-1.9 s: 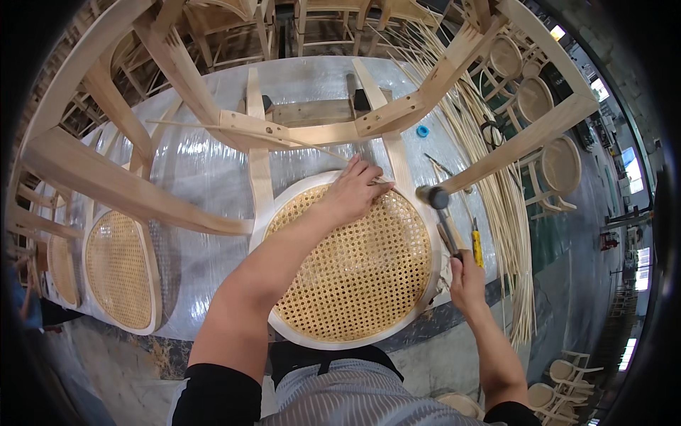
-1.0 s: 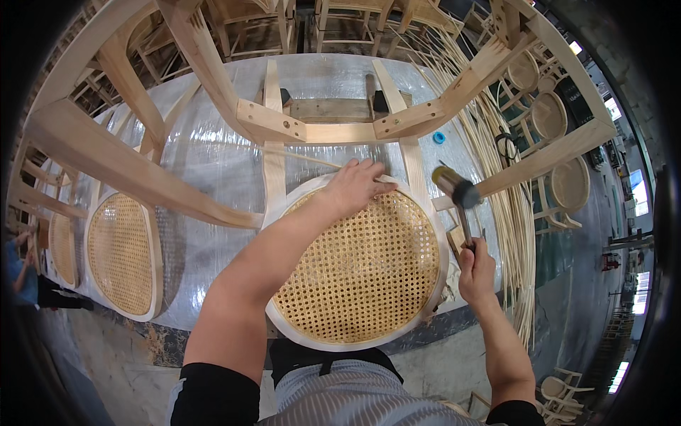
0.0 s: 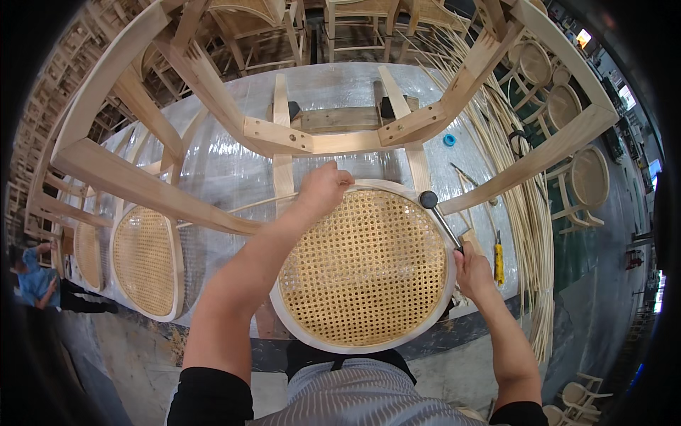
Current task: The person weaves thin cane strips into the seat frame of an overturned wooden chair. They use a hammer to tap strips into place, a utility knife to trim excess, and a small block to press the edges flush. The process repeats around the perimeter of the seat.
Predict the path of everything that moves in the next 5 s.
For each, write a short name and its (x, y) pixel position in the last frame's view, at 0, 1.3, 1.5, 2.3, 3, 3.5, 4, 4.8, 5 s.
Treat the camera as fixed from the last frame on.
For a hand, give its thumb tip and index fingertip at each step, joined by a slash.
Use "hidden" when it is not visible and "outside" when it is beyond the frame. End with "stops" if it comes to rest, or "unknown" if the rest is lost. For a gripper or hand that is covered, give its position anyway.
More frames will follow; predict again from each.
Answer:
mallet with black grip: (442, 222) (457, 206) (445, 215) (444, 218) (438, 217) (438, 218) (435, 218) (431, 213) (442, 224)
thin cane strip: (261, 202) (257, 175) (260, 171) (268, 196) (266, 200) (261, 211) (264, 207) (272, 170) (271, 157)
left hand: (346, 185)/(352, 182) (344, 191)/(364, 179) (344, 190)/(367, 179) (346, 186)/(352, 185) (343, 194)/(350, 190) (344, 190)/(350, 187) (345, 190)/(349, 189) (356, 195)/(381, 185) (352, 193)/(384, 186)

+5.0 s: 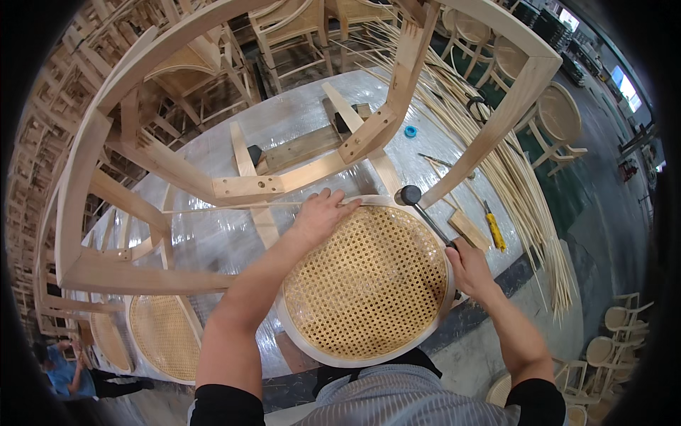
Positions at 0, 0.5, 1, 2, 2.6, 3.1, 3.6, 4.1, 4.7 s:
mallet with black grip: (427, 217) (413, 218) (431, 216) (407, 215) (425, 225) (428, 225) stops
thin cane strip: (250, 207) (250, 212) (255, 208) (256, 204) (251, 207) (239, 240) (248, 250) (250, 250) (254, 251)
left hand: (335, 216)/(362, 199) (343, 215)/(364, 200) (346, 213)/(367, 199) (346, 213)/(366, 203) (333, 210)/(354, 200) (326, 210)/(322, 209) (326, 215)/(323, 216) stops
right hand: (447, 248)/(453, 248) (447, 250)/(454, 249) (446, 238)/(452, 240) (439, 235)/(448, 234) (450, 244)/(460, 246) (446, 247)/(454, 247) stops

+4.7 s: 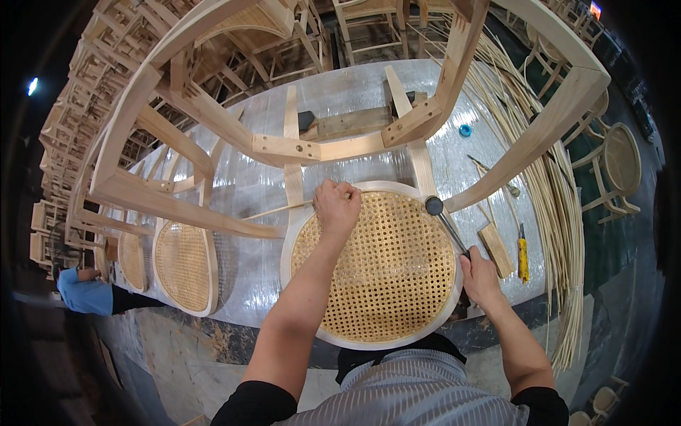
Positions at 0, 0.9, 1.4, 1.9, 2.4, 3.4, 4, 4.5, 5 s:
mallet with black grip: (448, 227) (480, 231) (474, 232) (477, 241) stops
yellow utility knife: (524, 257) (524, 257) (524, 257) (524, 257) (524, 257) (524, 257) (524, 257) (515, 249) (478, 254)
small wooden block: (497, 250) (497, 250) (497, 250) (492, 244) (499, 263) (350, 160) stops
thin cane strip: (279, 209) (278, 210) (280, 209) (272, 211) (260, 200) (264, 201) (270, 220) (275, 217) (273, 216)
left hand: (357, 191)/(352, 193) (352, 191)/(351, 194) (349, 189)/(346, 189) (348, 190)/(343, 191) (352, 189)/(345, 189) (350, 187)/(345, 187) (345, 194)/(340, 196) (343, 191)/(337, 193) (352, 190)/(347, 190)
right hand: (462, 257)/(470, 260) (476, 267)/(474, 270) (471, 250)/(472, 255) (496, 266)/(503, 254) (491, 291)/(502, 269) (359, 175)/(365, 171) (415, 193)/(414, 187) (510, 260)/(519, 252) (478, 266)/(478, 253)

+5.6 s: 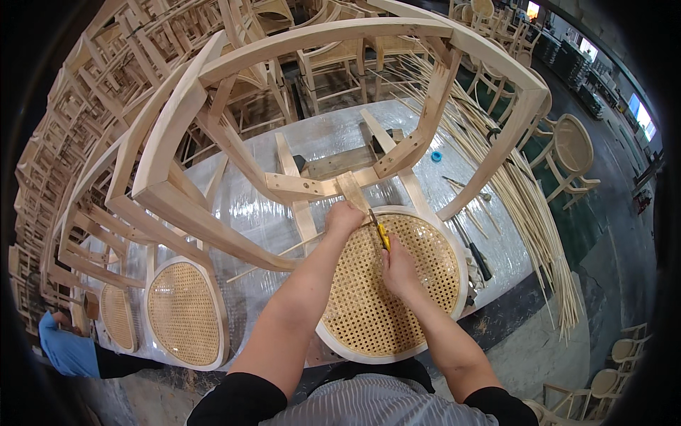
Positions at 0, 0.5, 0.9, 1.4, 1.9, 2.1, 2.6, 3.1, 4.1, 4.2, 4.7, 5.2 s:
yellow utility knife: (382, 234) (379, 233) (376, 234) (377, 232) (379, 235) (377, 234) (380, 232) (381, 231) (374, 221) (376, 231) stops
right hand: (384, 250)/(389, 234) (384, 250)/(388, 233) (382, 252)/(387, 235) (381, 253)/(388, 240) (383, 256)/(391, 243) (384, 255)/(390, 242) (387, 251)/(393, 244) (387, 252)/(394, 247) (378, 240)/(388, 240) (379, 243)/(389, 242) stops

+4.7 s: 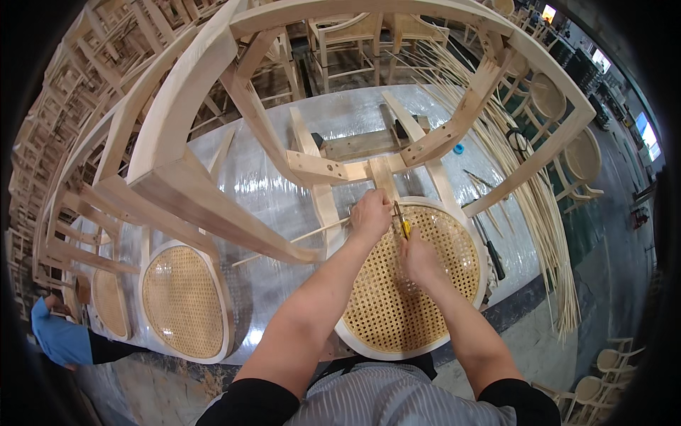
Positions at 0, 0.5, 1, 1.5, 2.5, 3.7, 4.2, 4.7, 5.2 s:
mallet with black grip: (488, 244) (488, 244) (488, 244) (488, 244) (486, 229) (428, 194) (509, 244) (501, 216) (502, 214)
yellow utility knife: (404, 225) (403, 226) (396, 222) (388, 239) (386, 249) (382, 253) (374, 213) (318, 205) (352, 228)
thin cane strip: (301, 237) (299, 238) (305, 220) (310, 222) (306, 220) (301, 222) (327, 214) hidden hidden
left hand: (389, 205)/(384, 205) (389, 206)/(384, 206) (393, 213)/(379, 212) (393, 221)/(376, 225) (396, 222)/(379, 227) (389, 222)/(373, 226) (380, 215)/(365, 216) (325, 209)/(307, 206) (364, 225)/(350, 223)
right hand: (402, 237)/(410, 238) (402, 241)/(411, 241) (394, 244)/(404, 237) (384, 258)/(392, 233) (494, 256)/(499, 248) (454, 232)/(460, 232) (502, 269)/(500, 265) (504, 243)/(510, 239) (497, 248)/(502, 234)

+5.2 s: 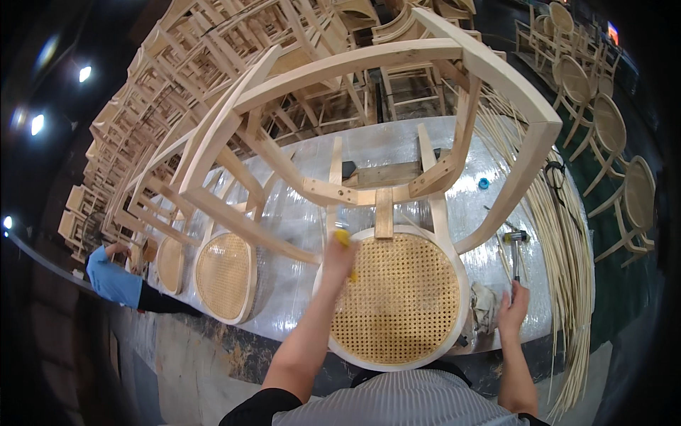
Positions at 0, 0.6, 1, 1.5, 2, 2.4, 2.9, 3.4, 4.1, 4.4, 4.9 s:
yellow utility knife: (345, 244) (489, 323) (484, 357) (518, 299) (517, 264) (495, 264) (488, 264) (488, 264) hidden hidden hidden
small wooden block: (384, 213) (384, 213) (384, 213) (384, 213) (384, 213) (384, 213) (360, 200) (489, 301) (487, 256) hidden hidden
thin cane strip: hidden hidden (322, 236) (368, 313) (490, 260) hidden hidden hidden hidden hidden hidden
left hand: (356, 244)/(349, 240) (334, 265)/(322, 247) (319, 258)/(320, 246) (350, 380)/(353, 376) (476, 321)/(474, 307) (435, 314)/(429, 305) (375, 221)/(356, 207) (467, 344)/(464, 313) (416, 296)/(418, 279) (409, 265)/(408, 251) (393, 251)/(401, 230)
right hand: (501, 295)/(510, 280) (474, 324)/(481, 313) (488, 348)/(484, 348) (514, 297)/(514, 290) (505, 268)/(507, 251) (495, 280)/(492, 271) (427, 306)/(424, 301) (500, 293)/(498, 286) (429, 231)/(426, 218) (424, 234)/(418, 223) (427, 242)/(413, 231)

